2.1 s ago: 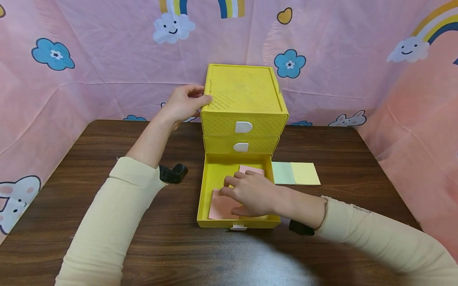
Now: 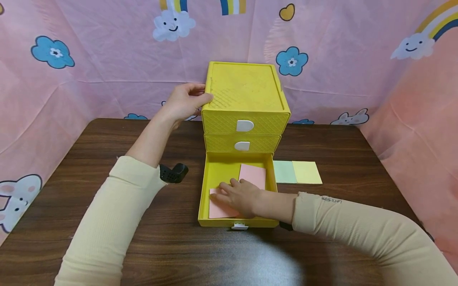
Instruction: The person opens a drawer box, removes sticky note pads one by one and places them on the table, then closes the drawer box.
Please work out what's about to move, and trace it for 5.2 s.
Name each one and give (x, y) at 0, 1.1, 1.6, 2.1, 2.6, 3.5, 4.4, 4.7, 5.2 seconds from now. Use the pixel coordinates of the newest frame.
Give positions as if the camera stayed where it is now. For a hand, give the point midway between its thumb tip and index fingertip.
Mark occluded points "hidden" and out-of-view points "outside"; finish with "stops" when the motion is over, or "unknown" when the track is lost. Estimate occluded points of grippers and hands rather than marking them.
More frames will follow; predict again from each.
pink sticky note pad: (224, 203) (228, 200) (232, 195) (238, 189) (249, 186) (271, 178) (293, 171) (298, 170) (309, 169)
right hand: (218, 203) (223, 197) (228, 191) (235, 184) (246, 180) (265, 175) (287, 170) (293, 169) (303, 168)

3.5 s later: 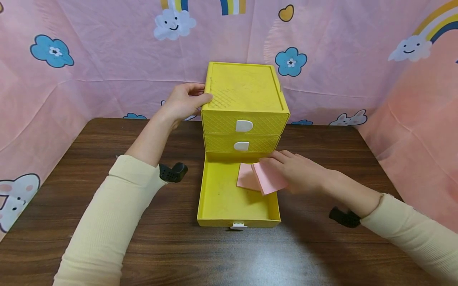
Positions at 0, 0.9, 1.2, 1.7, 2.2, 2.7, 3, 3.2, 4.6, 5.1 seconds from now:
pink sticky note pad: (270, 177) (292, 171) (297, 170) (308, 168) (318, 168) (322, 169) (326, 170) (329, 170) stops
right hand: (264, 174) (286, 170) (292, 169) (302, 168) (311, 167) (316, 168) (321, 168) (323, 169) (322, 173) (321, 174)

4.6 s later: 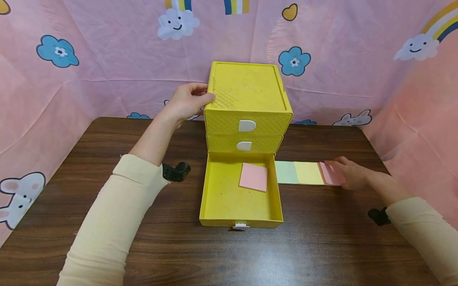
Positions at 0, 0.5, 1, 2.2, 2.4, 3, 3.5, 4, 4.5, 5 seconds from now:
right hand: (326, 173) (325, 174) (322, 172) (322, 160) (321, 158) (307, 157) (291, 163) (273, 169) (261, 174) (250, 179)

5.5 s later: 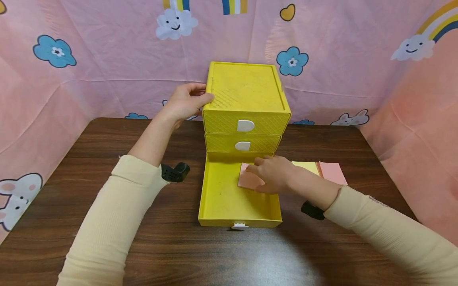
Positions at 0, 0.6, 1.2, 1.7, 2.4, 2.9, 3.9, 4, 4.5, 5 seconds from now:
pink sticky note pad: (252, 177) (252, 177) (253, 177) (252, 178) (251, 178) (250, 178) (250, 176) (252, 175) (258, 172) (267, 170)
right hand: (244, 180) (233, 176) (233, 176) (234, 177) (237, 178) (237, 179) (236, 180) (237, 179) (245, 175) (253, 173)

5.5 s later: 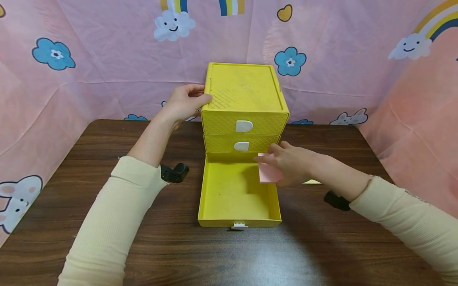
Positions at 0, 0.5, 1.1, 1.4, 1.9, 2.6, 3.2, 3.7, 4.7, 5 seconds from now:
pink sticky note pad: (272, 168) (283, 167) (302, 165) (309, 164) (318, 163) (331, 164) (339, 167) (347, 170) (353, 171) (353, 173)
right hand: (258, 172) (270, 170) (291, 165) (298, 163) (308, 163) (321, 161) (331, 165) (339, 166) (346, 169) (346, 170)

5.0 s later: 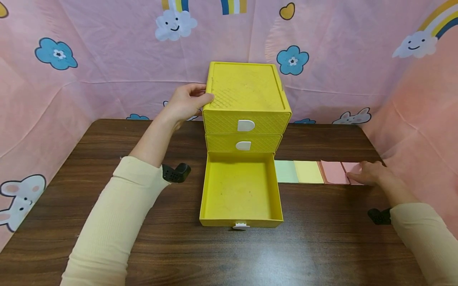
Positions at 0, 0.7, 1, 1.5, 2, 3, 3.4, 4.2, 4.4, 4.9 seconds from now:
right hand: (349, 170) (349, 168) (349, 169) (348, 169) (349, 168) (343, 156) (335, 155) (313, 157) (306, 158) (290, 164)

